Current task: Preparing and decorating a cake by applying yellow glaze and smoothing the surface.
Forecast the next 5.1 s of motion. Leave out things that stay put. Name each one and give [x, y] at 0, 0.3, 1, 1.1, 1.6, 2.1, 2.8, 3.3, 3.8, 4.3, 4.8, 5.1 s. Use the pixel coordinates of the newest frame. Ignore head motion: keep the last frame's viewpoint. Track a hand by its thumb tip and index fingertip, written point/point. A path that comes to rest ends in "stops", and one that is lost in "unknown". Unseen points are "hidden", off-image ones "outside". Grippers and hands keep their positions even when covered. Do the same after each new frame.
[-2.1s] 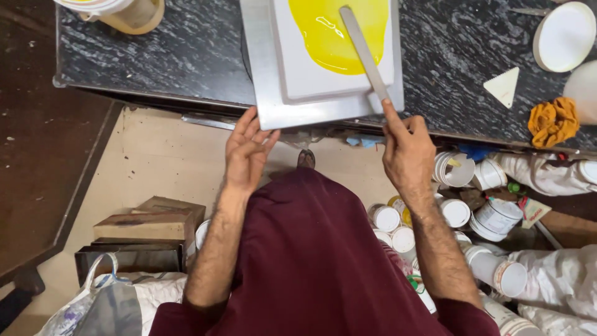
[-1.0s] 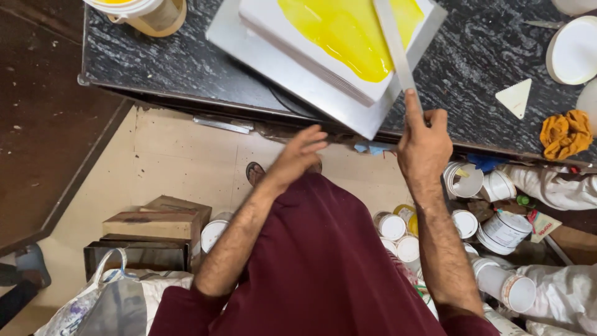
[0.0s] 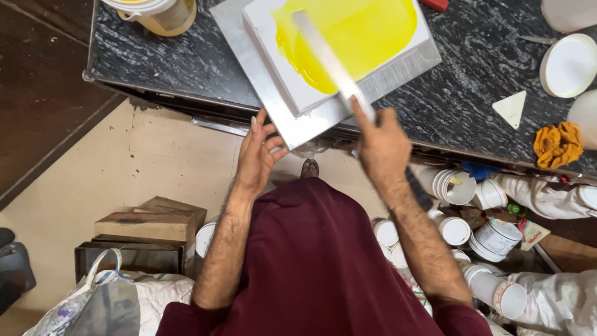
long palette knife with black handle: [354, 96] [409, 66] [396, 92] [396, 97] [365, 104] [422, 101] [389, 98] [342, 115] [319, 68] [177, 30] [396, 111] [493, 91]
yellow-glazed rectangular cake on silver board: [336, 39] [336, 40] [339, 40] [337, 41] [349, 48] [334, 48] [347, 56] [349, 41] [336, 35] stops
left hand: [256, 124]/[270, 108] [264, 127]/[275, 110] [260, 132]/[287, 123] [238, 126]/[272, 113] [304, 140]/[305, 121] [320, 153]/[317, 134] [243, 129]/[270, 113] [254, 125]/[276, 109] [205, 133]/[226, 123] [125, 162]/[143, 152] [218, 137]/[230, 127] [260, 126]/[272, 116]
right hand: [368, 124]/[358, 98] [411, 105]/[413, 79] [404, 133]/[400, 107] [401, 135]/[401, 110] [374, 141]/[372, 116] [421, 140]/[425, 113] [393, 137]/[395, 112] [365, 160]/[360, 133] [325, 108]/[310, 78] [206, 78]/[186, 44] [394, 104]/[409, 71] [462, 128]/[475, 101]

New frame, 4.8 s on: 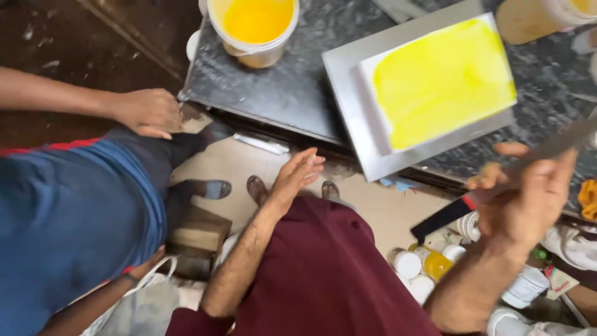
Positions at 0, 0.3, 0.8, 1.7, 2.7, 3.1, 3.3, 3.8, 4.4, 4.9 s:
long palette knife with black handle: [527, 166] outside [491, 130] [485, 124] [463, 127] [450, 150] [466, 141] [465, 140] [463, 137] [461, 134]
yellow-glazed rectangular cake on silver board: [438, 84] [442, 81] [450, 83] [461, 82] [451, 78] [452, 80] [452, 78] [451, 79] [453, 81] [455, 83]
left hand: [309, 160]/[315, 150] [351, 154]/[356, 145] [374, 174]/[377, 160] [398, 192]/[381, 159] [398, 194]/[379, 159] stops
right hand: [534, 161]/[542, 131] [560, 183]/[576, 159] [498, 174]/[503, 146] [493, 159]/[495, 137] [474, 168]/[469, 146] [470, 186]/[460, 164] [480, 178]/[472, 157] [478, 178]/[470, 155] [474, 178]/[466, 154] [480, 176]/[467, 148]

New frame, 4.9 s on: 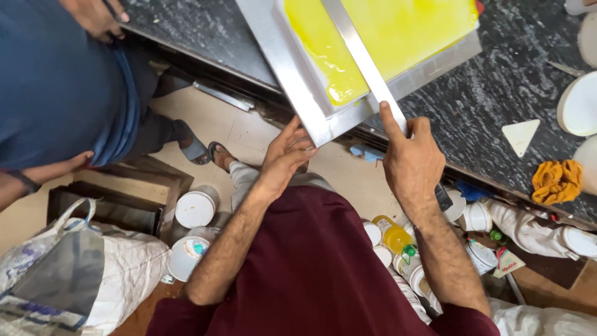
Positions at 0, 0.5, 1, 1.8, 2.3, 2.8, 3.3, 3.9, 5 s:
long palette knife with black handle: [379, 89] [444, 44] [492, 7] [395, 78] [409, 87] [462, 72] [389, 102] [472, 95] [376, 150]
yellow-glazed rectangular cake on silver board: [378, 26] [385, 17] [392, 11] [387, 28] [376, 28] [371, 28] [388, 35] [375, 24] [387, 19]
right hand: [396, 140]/[382, 105] [450, 94]/[446, 59] [487, 53]/[493, 24] [412, 120]/[405, 90] [415, 136]/[414, 107] [465, 115]/[470, 87] [407, 143]/[402, 115] [466, 137]/[475, 110] [400, 194]/[395, 167]

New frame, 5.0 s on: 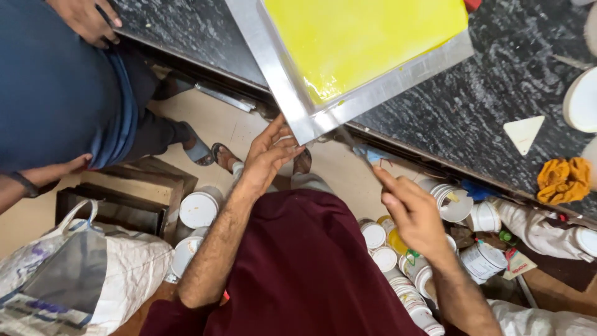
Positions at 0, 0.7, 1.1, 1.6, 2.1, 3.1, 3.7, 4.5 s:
long palette knife with black handle: [359, 152] outside [228, 64] [229, 96] [469, 87] [428, 68] [321, 78] [396, 74]
yellow-glazed rectangular cake on silver board: [362, 23] [360, 17] [360, 17] [360, 17] [360, 16] [369, 28] [372, 17] [368, 23]
left hand: [290, 150]/[289, 112] [300, 134]/[313, 132] [294, 144]/[316, 140] [294, 140]/[309, 135] [251, 131]/[261, 93] [265, 139]/[273, 105] stops
right hand: [383, 196]/[378, 169] [218, 22]/outside [257, 120]/[237, 77] [239, 114]/[232, 83] [439, 139]/[468, 108] [423, 116]/[432, 86] [343, 120]/[335, 88] [402, 120]/[403, 91]

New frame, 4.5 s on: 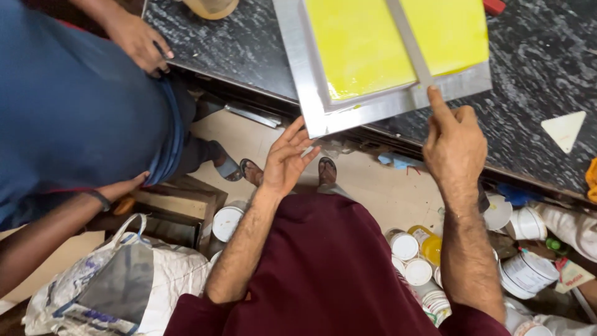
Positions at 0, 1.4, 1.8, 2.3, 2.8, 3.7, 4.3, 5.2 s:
long palette knife with black handle: [424, 75] [366, 137] [487, 121] [404, 141] [322, 134] [232, 82] [499, 195] [532, 104]
yellow-glazed rectangular cake on silver board: [394, 30] [390, 32] [381, 35] [396, 43] [371, 21] [385, 46] [385, 46] [388, 78]
white triangular serrated scraper: [564, 130] [564, 130] [564, 130] [564, 130] [564, 130] [564, 130] [564, 130] outside
left hand: [300, 147]/[304, 116] [297, 147]/[303, 116] [298, 145]/[306, 115] [301, 146]/[308, 116] [282, 140]/[289, 113] unknown
right hand: [432, 120]/[432, 91] [388, 170]/[379, 146] [473, 164]/[486, 139] [412, 184]/[412, 156] [352, 194]/[342, 164] [256, 142]/[247, 96] [457, 209]/[479, 197] [564, 118]/[563, 119]

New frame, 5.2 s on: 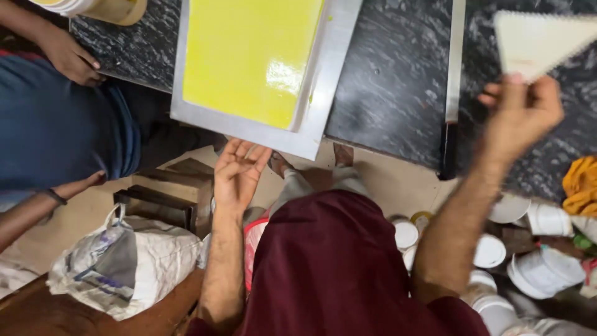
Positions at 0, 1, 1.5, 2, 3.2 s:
yellow-glazed rectangular cake on silver board: [257, 51] [237, 47] [235, 32] [250, 64] [226, 49]
white triangular serrated scraper: [536, 42] [283, 131] [409, 28] [346, 43] [323, 96]
left hand: [247, 167]/[245, 135] [253, 160]/[245, 129] [170, 160]/[216, 127] [216, 151]/[259, 131] [216, 141]/[246, 123]
right hand: [503, 77]/[503, 78] [320, 156]/[321, 146] [434, 68]/[436, 57] [355, 62]/[359, 47] [343, 127]/[347, 118]

